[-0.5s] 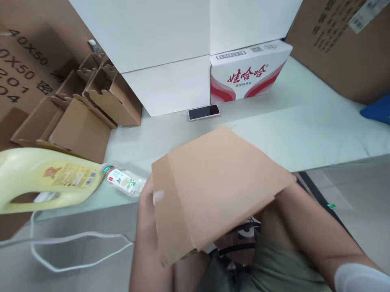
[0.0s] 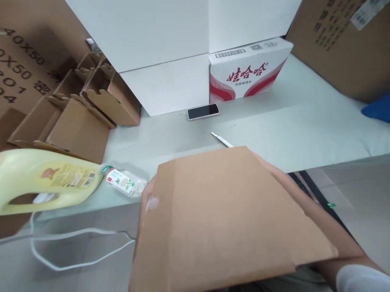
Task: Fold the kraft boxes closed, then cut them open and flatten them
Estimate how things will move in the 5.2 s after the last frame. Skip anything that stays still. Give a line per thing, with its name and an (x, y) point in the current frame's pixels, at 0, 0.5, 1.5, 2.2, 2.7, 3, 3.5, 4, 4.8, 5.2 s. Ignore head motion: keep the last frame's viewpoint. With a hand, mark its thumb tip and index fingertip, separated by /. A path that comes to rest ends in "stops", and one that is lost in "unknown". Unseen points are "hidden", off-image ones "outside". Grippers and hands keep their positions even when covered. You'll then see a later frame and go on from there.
small kraft box: (225, 219) (200, 133) (370, 61) hidden hidden hidden (292, 60) stops
small kraft box: (116, 97) (116, 97) (116, 97) (116, 97) (118, 110) (198, 153) (206, 153) (207, 152) (205, 137) (189, 140)
right hand: (230, 166)/(236, 163) (249, 128)/(232, 137) (349, 108)/(359, 109) (138, 116)/(131, 113) (115, 114)/(115, 120) (207, 137)/(202, 143) (235, 152)/(236, 135) (243, 146)/(242, 126) (226, 167)/(215, 156) (226, 147)/(218, 145)

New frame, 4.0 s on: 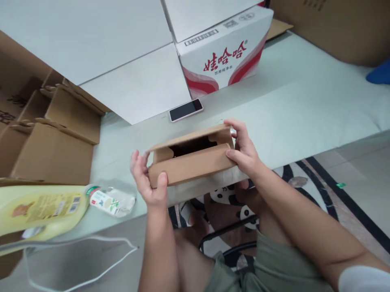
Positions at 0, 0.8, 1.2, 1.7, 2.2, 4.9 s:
white utility knife: (234, 135) (234, 135) (211, 141) (226, 118) (205, 139) (218, 136)
small kraft box: (192, 158) (189, 141) (170, 148) (185, 153) (196, 151) (193, 178)
left hand: (164, 173)/(143, 153) (168, 166)/(179, 169) (156, 178)/(161, 159) (180, 185)/(182, 161) (199, 194)/(207, 176) (152, 174)/(157, 176)
right hand: (223, 151)/(219, 126) (203, 181)/(190, 168) (207, 152)/(199, 151) (227, 130)/(221, 122) (215, 162)/(195, 137) (235, 160)/(228, 159)

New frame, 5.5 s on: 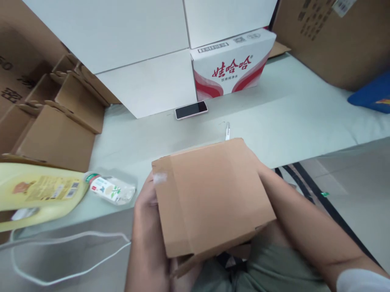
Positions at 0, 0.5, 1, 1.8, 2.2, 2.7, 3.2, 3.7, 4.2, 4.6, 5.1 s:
small kraft box: (212, 199) (218, 193) (224, 134) (281, 62) stops
small kraft box: (50, 140) (50, 140) (50, 140) (50, 140) (50, 140) (54, 137) (191, 147) (192, 152) (181, 149) (187, 141) (185, 144)
left hand: (174, 177)/(180, 171) (165, 167)/(167, 164) (141, 152)/(153, 148) (138, 147)/(152, 150) (103, 171)/(118, 169) (94, 176)/(113, 174) (89, 186)/(95, 170) (146, 164)/(157, 155) (144, 152)/(144, 145) (173, 157)/(180, 163) (170, 159)/(174, 145)
right hand: (222, 156)/(224, 155) (244, 132)/(235, 133) (268, 140)/(267, 137) (257, 112)/(254, 110) (167, 145)/(167, 142) (44, 166)/(32, 159) (193, 142)/(200, 127) (217, 136)/(221, 125) (231, 134)/(225, 129) (212, 154)/(201, 135) (223, 141)/(223, 133)

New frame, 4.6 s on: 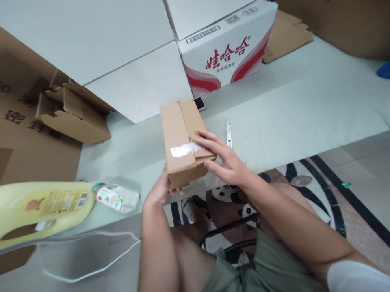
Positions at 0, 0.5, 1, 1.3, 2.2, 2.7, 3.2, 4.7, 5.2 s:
white utility knife: (229, 134) (228, 132) (230, 150) (239, 165) (240, 137) (228, 139) stops
small kraft box: (186, 142) (184, 146) (195, 142) (197, 141) (192, 135) (173, 139) (181, 143) (184, 169) (204, 199)
left hand: (171, 163)/(180, 167) (164, 169)/(167, 153) (185, 184)/(181, 151) (204, 186)/(188, 148) (183, 174)/(167, 152) (142, 175)/(152, 160) (157, 169)/(147, 167) unknown
right hand: (206, 163)/(193, 141) (222, 141)/(223, 131) (241, 159)/(227, 155) (255, 176)/(233, 174) (243, 153)/(236, 146) (207, 187)/(185, 172) (207, 170)/(202, 146) (246, 138)/(243, 140) (222, 156)/(221, 139)

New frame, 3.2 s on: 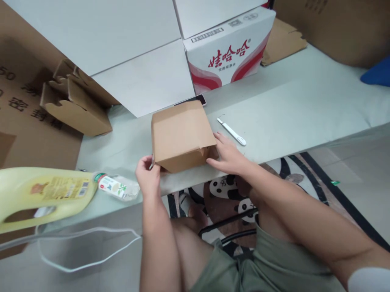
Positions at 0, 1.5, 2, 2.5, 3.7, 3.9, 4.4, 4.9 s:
small kraft box: (183, 136) (190, 156) (206, 184) (212, 182) (282, 40) (299, 4) (280, 44) (280, 44)
right hand: (207, 160)/(204, 138) (244, 128)/(242, 132) (223, 146)/(222, 132) (226, 131)/(231, 136) unknown

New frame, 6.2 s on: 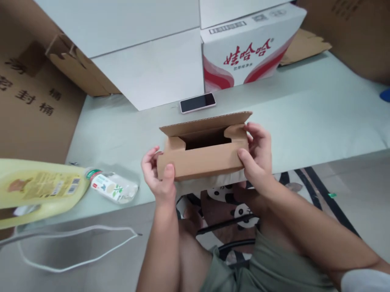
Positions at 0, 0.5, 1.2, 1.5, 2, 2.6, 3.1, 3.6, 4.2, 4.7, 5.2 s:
white utility knife: (242, 139) (242, 139) (242, 139) (242, 139) (242, 138) (247, 178) (249, 170) (272, 143) (241, 176) (254, 141) (241, 138)
small kraft box: (204, 152) (210, 155) (204, 132) (194, 141) (194, 144) (197, 142) (196, 141) (190, 141) (198, 140) (189, 136) (192, 136)
left hand: (170, 164)/(158, 150) (178, 162)/(177, 147) (190, 161)/(196, 171) (179, 157)/(172, 143) (182, 158)/(191, 141) (186, 158)/(196, 140) (185, 157)/(195, 140) (174, 160)/(180, 142) (190, 163)/(194, 142) (162, 157)/(167, 142) unknown
right hand: (241, 149)/(244, 125) (259, 149)/(244, 138) (238, 167)/(223, 153) (220, 179)/(213, 180) (246, 148)/(245, 136) (249, 184)/(234, 183) (248, 171)/(236, 170) (271, 149)/(265, 144) (239, 177)/(225, 174) (250, 152)/(246, 140) (212, 166)/(210, 146)

